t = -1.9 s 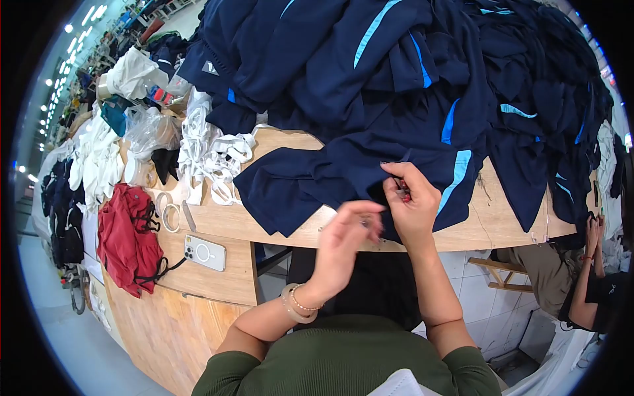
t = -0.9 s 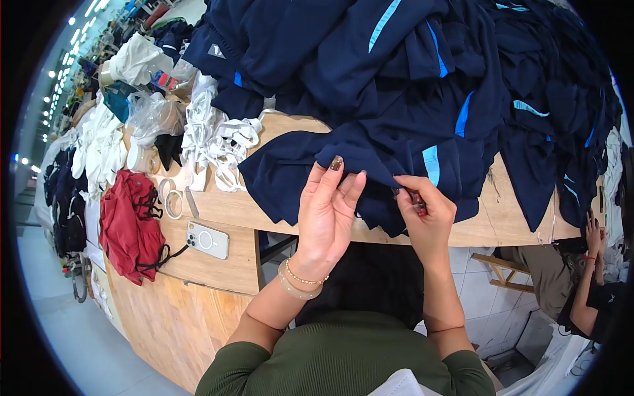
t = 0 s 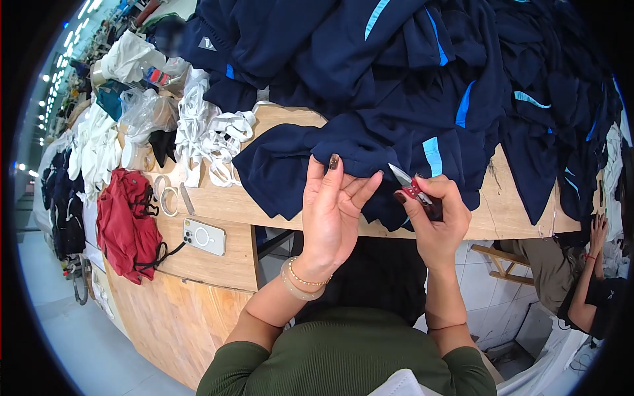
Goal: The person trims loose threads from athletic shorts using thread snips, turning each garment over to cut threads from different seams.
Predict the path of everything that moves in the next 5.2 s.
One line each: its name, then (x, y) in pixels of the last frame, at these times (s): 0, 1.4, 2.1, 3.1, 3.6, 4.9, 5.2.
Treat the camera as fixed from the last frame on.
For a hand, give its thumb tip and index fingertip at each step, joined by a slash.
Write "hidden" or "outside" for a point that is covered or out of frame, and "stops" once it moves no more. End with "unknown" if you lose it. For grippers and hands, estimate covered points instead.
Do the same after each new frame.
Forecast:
red-handled thread snips: (412, 187) (400, 181) (442, 152) (397, 169) (417, 157) (430, 145) (428, 151)
navy shorts with light blue stripes: (357, 166) (358, 164) (371, 171) (360, 171) stops
left hand: (332, 159)/(341, 150) (339, 160)/(350, 159) (350, 159)/(329, 142) (349, 138)/(368, 134) (355, 138)/(372, 138) (346, 141)/(365, 131) (352, 141)/(367, 130)
right hand: (402, 194)/(419, 182) (394, 188)/(409, 178) (417, 146)/(417, 145) (390, 157)/(383, 132) (397, 146)/(393, 135) (392, 150)/(410, 122) (401, 143)/(404, 130)

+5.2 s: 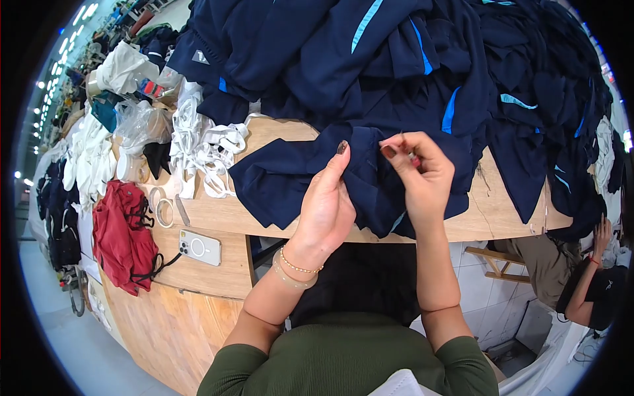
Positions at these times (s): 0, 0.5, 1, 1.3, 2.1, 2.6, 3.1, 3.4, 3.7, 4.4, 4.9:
red-handled thread snips: (413, 158) (404, 158) (402, 156) (400, 155) (422, 142) (484, 174) (487, 158) (482, 160) (468, 156) (505, 156) (500, 160)
navy shorts with light blue stripes: (352, 178) (354, 180) (352, 179) (352, 179) (351, 180) (370, 179) (371, 183) (353, 183) (351, 183) (385, 175) (383, 176)
left hand: (341, 151)/(355, 140) (344, 152)/(360, 137) (343, 152)/(359, 136) (345, 155)/(357, 138) (332, 150)/(339, 132) (277, 149)/(281, 136) (288, 158)/(292, 139) (260, 189)/(256, 197) (253, 180)/(248, 188) (276, 139)/(274, 146) (370, 165)/(367, 163)
right hand: (387, 151)/(390, 139) (395, 169)/(415, 153) (393, 169)/(413, 152) (390, 167)/(409, 150) (422, 147)/(432, 138) (458, 163)/(448, 163) (460, 159)/(457, 157) (463, 160)/(459, 157) (456, 158)/(450, 159) (490, 150)/(488, 154) (485, 153)/(484, 160)

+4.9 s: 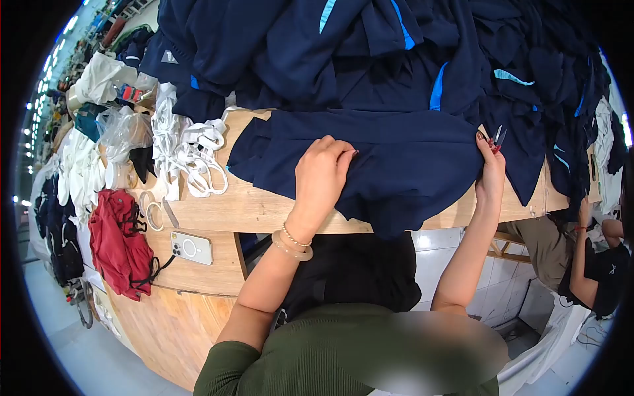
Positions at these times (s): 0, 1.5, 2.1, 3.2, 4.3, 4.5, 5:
red-handled thread snips: (496, 141) (538, 111) (621, 160) (538, 140) (515, 165) (511, 167) (535, 220)
navy shorts with light blue stripes: (367, 163) (368, 144) (491, 182) (520, 141) (528, 145) stops
navy shorts with light blue stripes: (250, 32) (250, 32) (250, 32) (250, 32) outside outside outside
left hand: (351, 153)/(347, 151) (202, 93)/(204, 97) (230, 237)/(240, 206) (325, 163)/(328, 152) (205, 72)/(197, 75) (198, 61)/(200, 64) unknown
right hand: (479, 133)/(478, 141) (518, 104)/(513, 100) (599, 167)/(585, 130) (535, 159)/(534, 133) (500, 171)/(501, 149) (497, 173)/(499, 153) (477, 179)/(479, 175)

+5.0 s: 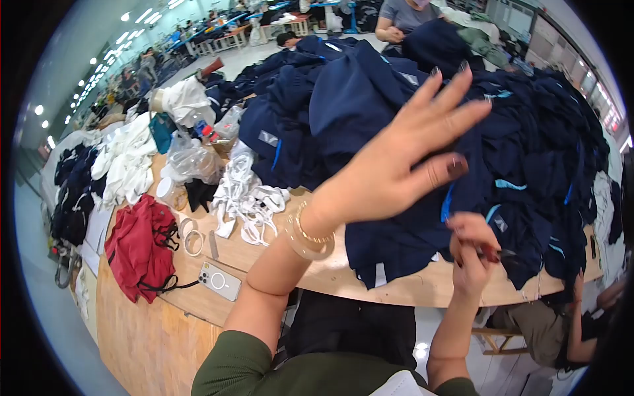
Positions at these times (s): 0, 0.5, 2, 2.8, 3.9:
red-handled thread snips: (490, 253) (404, 257) (473, 201) (423, 196) (426, 235)
navy shorts with light blue stripes: (362, 109) (381, 138) (397, 254) (396, 258) (400, 253)
left hand: (455, 163)/(478, 106) (327, 175)/(337, 145) (406, 230)/(408, 210) (400, 246)/(406, 240) (402, 227)/(410, 220)
right hand: (457, 237)/(456, 232) (414, 237)/(409, 221) (453, 203)/(448, 206) (417, 194)/(419, 190) (426, 242)/(435, 237)

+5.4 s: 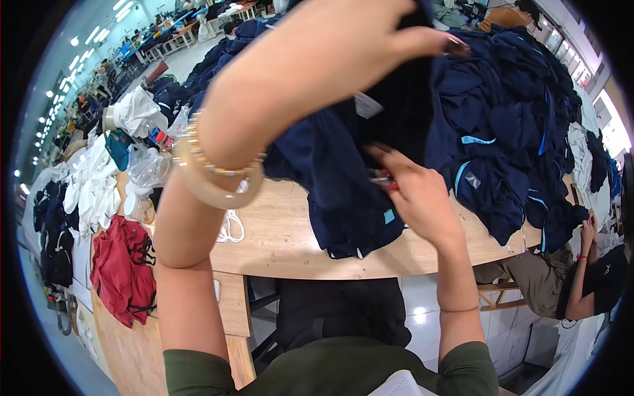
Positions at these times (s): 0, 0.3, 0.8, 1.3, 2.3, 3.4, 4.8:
red-handled thread snips: (384, 180) (397, 177) (411, 174) (412, 184) (415, 206) (396, 210) (556, 295)
navy shorts with light blue stripes: (362, 129) (379, 191) (350, 243) (357, 244) (358, 236) (360, 236) (350, 251)
left hand: (444, 34)/(385, 32) (269, 148)/(265, 127) (285, 230)/(278, 227) (362, 196)/(366, 203) (367, 210)/(360, 174) (369, 215)/(364, 177) (364, 223)/(371, 215)
right hand: (395, 178)/(380, 157) (487, 198)/(482, 195) (396, 182)/(398, 187) (381, 172)/(382, 174) (406, 208)/(412, 202) (389, 215)/(401, 209) (540, 313)/(531, 286)

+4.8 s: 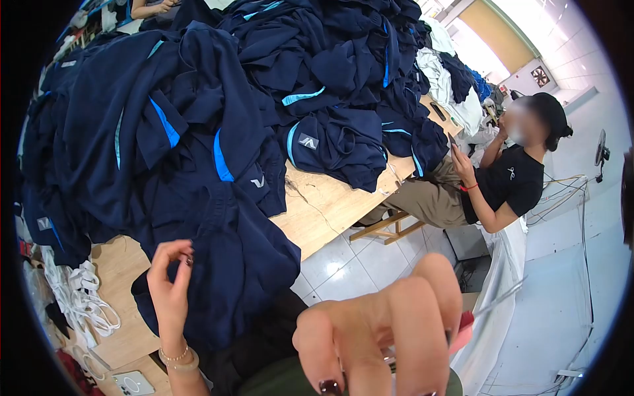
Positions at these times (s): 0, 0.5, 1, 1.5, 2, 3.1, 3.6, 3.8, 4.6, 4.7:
red-handled thread snips: (475, 317) (409, 300) (250, 234) (253, 225) (239, 246) (209, 241) (221, 234) (230, 226) (209, 239) (209, 239)
navy shorts with light blue stripes: (223, 262) (223, 262) (223, 262) (223, 262) (198, 280) (194, 277) (197, 275) (195, 276) stops
left hand: (189, 264)/(190, 253) outside (252, 394)/outside (243, 356)/(249, 347) (192, 235)/(188, 223) (184, 237)/(173, 219) (184, 240)/(183, 235) (175, 235)/(178, 231) (172, 235)/(173, 230) (170, 235)/(172, 231)
right hand: (456, 335)/(423, 337) (430, 320)/(377, 311) (260, 225)/(242, 230) (252, 233)/(245, 231) (242, 248)/(242, 243) (214, 245)/(216, 242) (231, 232)/(228, 231) (231, 236)/(232, 219) (212, 245)/(212, 233) (212, 246)/(212, 234)

